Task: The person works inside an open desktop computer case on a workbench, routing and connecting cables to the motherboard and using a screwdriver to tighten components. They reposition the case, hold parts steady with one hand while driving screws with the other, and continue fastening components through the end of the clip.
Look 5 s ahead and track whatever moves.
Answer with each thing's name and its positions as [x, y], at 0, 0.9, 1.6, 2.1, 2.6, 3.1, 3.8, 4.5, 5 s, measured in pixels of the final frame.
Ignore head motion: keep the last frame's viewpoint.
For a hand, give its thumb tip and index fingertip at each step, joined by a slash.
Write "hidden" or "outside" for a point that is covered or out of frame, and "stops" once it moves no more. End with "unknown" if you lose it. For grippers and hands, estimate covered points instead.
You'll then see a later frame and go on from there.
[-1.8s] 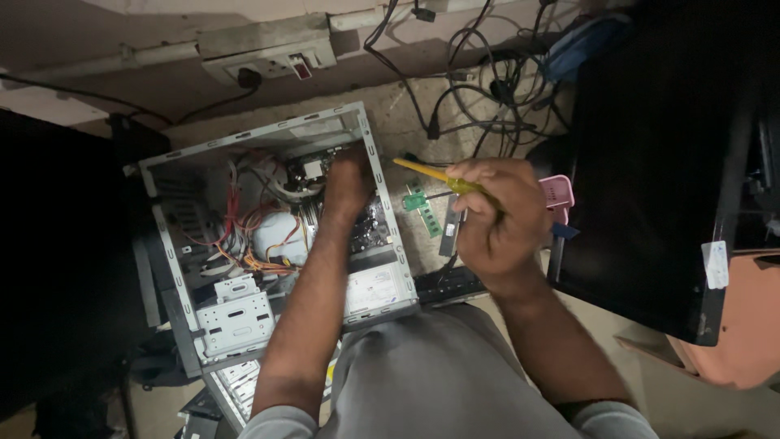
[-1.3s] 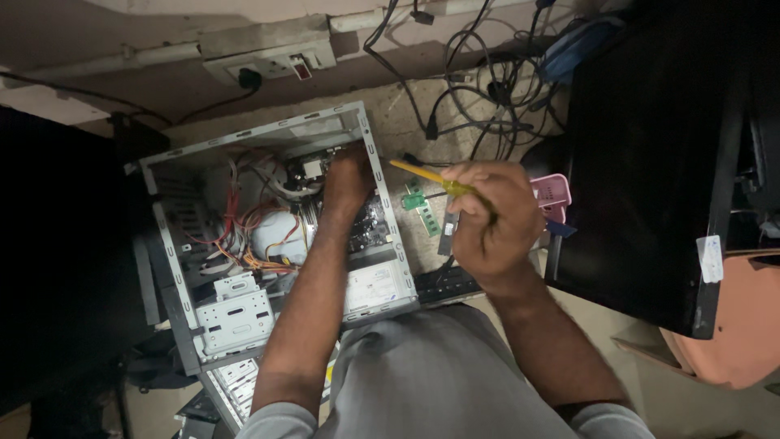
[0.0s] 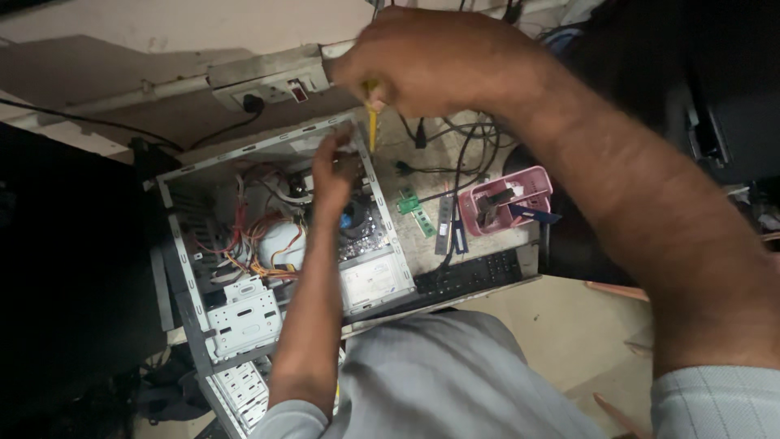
yellow screwdriver: [373, 116] [362, 101] [362, 111] [366, 106] [373, 107] [389, 114] [454, 162] [438, 222] [419, 193]
left hand: [359, 159]/[353, 134] [387, 121]/[366, 113] [384, 119]/[368, 109] [387, 123]/[385, 108] [383, 123]/[372, 112] [372, 147]/[367, 118] [382, 145]/[380, 140] [440, 179]/[439, 170] [316, 203]/[315, 201]
right hand: [383, 103]/[371, 93] [362, 82]/[360, 81] [352, 83]/[356, 68] [368, 110]/[350, 94] [375, 90]/[357, 60] [393, 82]/[382, 67] [466, 171]/[470, 165] [440, 245]/[436, 236] [417, 225]/[413, 209]

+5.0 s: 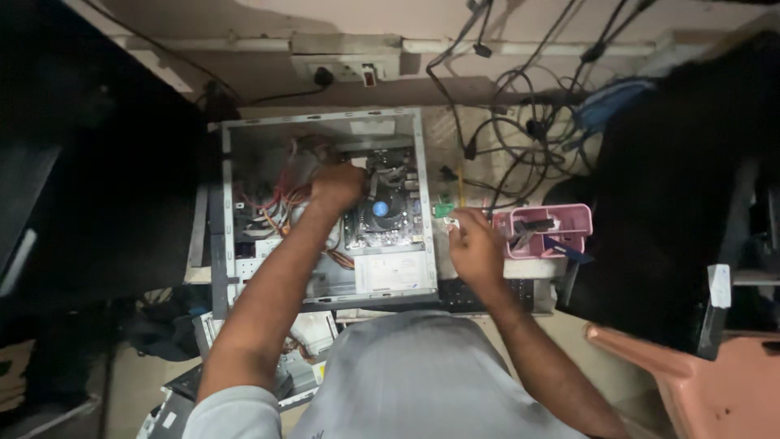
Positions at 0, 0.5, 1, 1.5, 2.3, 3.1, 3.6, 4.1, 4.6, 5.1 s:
yellow screwdriver: [461, 201] [463, 245] stops
left hand: [357, 185]/[356, 183] [358, 164]/[362, 164] [412, 171]/[408, 172] [414, 167]/[409, 168] [410, 173]/[408, 174] [426, 147]/[423, 146] [422, 146]/[419, 149] [412, 121]/[416, 141] [427, 131]/[416, 140] [425, 131]/[407, 143]
right hand: [453, 231]/[453, 215] [433, 190]/[440, 173] [426, 148]/[423, 147] [425, 149]/[416, 149] [426, 136]/[423, 128] [434, 143]/[421, 139] [425, 154]/[417, 129] [420, 146]/[418, 137] [438, 154]/[423, 129] [434, 143]/[426, 154]

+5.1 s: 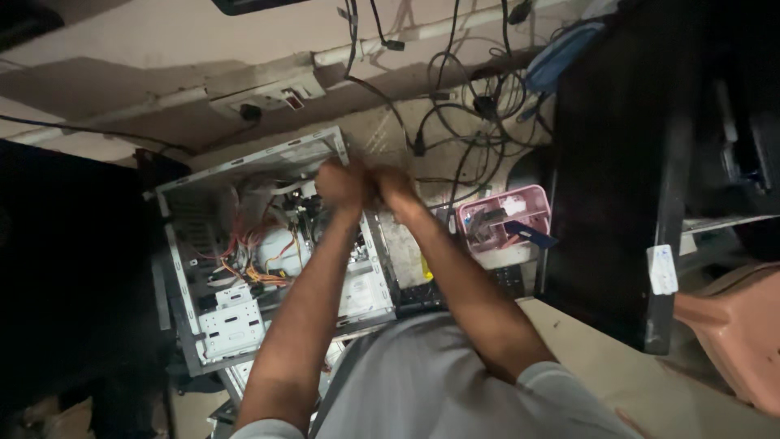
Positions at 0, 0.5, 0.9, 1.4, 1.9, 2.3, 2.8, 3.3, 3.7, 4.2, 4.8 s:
yellow screwdriver: [425, 265] [425, 265] [425, 265] [425, 265] [425, 265] [425, 265] [425, 265] [422, 220] [414, 134] [329, 125] [313, 134]
left hand: [355, 146]/[342, 160] [361, 154]/[358, 156] [363, 160]/[360, 158] [361, 157]/[357, 154] [335, 141]/[348, 138] [343, 132]/[352, 150] [360, 141]/[350, 155] [360, 163]/[350, 153] [366, 167]/[352, 155] [359, 174]/[361, 167] [359, 173]/[358, 160]
right hand: [360, 159]/[354, 172] [349, 180]/[343, 167] [354, 181]/[347, 164] [347, 165]/[333, 141] [347, 146]/[341, 128] [337, 138]/[336, 149] [383, 187]/[380, 164] [428, 253]/[422, 232] [460, 127]/[472, 89] [374, 99]/[366, 61] [351, 99]/[337, 66]

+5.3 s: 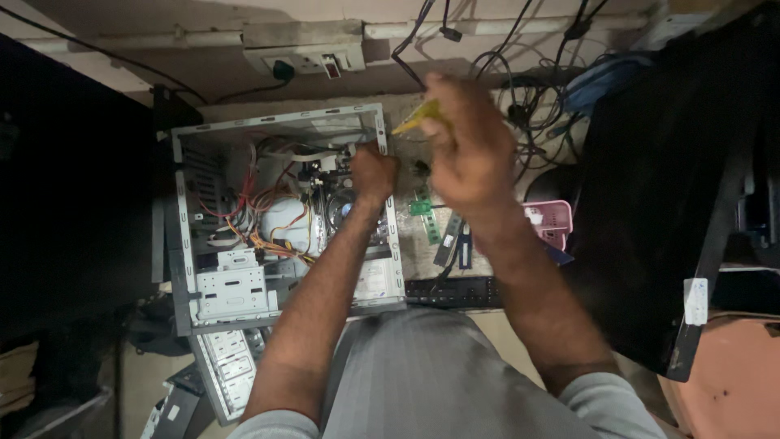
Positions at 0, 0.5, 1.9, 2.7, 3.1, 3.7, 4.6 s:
yellow screwdriver: [417, 119] [391, 118] [386, 78] [393, 79] [387, 82] [392, 82] [394, 86]
right hand: [431, 112]/[430, 77] [389, 69]/[386, 14] [405, 45]/[401, 31] [397, 40]/[412, 22] [400, 43]/[403, 30] [390, 49]/[407, 10] [398, 47]/[425, 27]

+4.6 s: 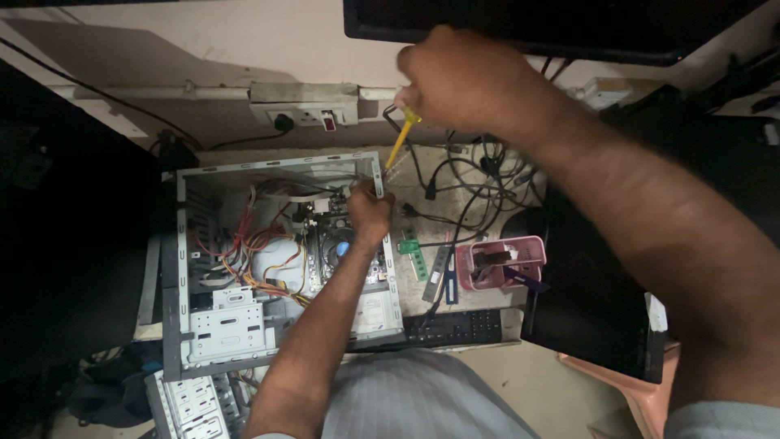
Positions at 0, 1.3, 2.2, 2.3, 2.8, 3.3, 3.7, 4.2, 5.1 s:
yellow screwdriver: [402, 134] [408, 142] [468, 228] [465, 220] [457, 253] [459, 303] [450, 307] [453, 300] [450, 209]
right hand: [409, 104]/[429, 90] [423, 123]/[423, 95] [494, 241]/[490, 225] [491, 233]/[487, 218] [463, 276]/[469, 264] [470, 363]/[475, 345] [457, 367]/[466, 342] [465, 362]/[475, 345] [468, 173]/[473, 174]

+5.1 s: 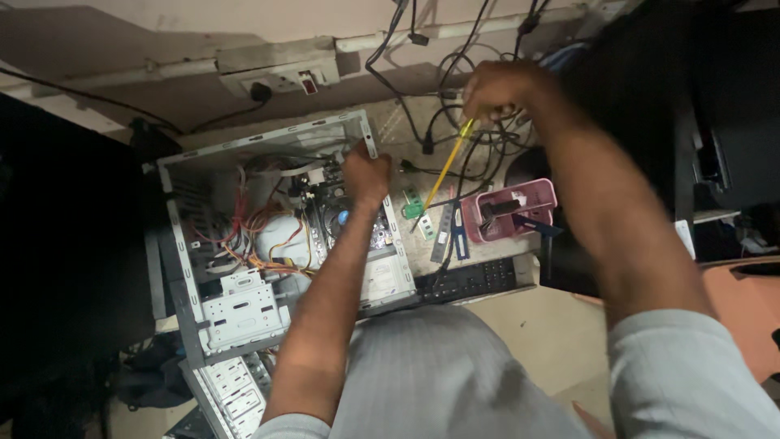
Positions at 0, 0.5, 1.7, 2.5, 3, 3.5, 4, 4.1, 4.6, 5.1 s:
yellow screwdriver: [450, 161] [437, 160] [414, 127] stops
right hand: [465, 120]/[470, 120] [444, 99]/[447, 84] [372, 130]/[370, 136] [379, 138]/[375, 144] [381, 136]/[375, 138] [382, 136]/[376, 137] [373, 147]/[370, 145] [377, 145]/[372, 143] stops

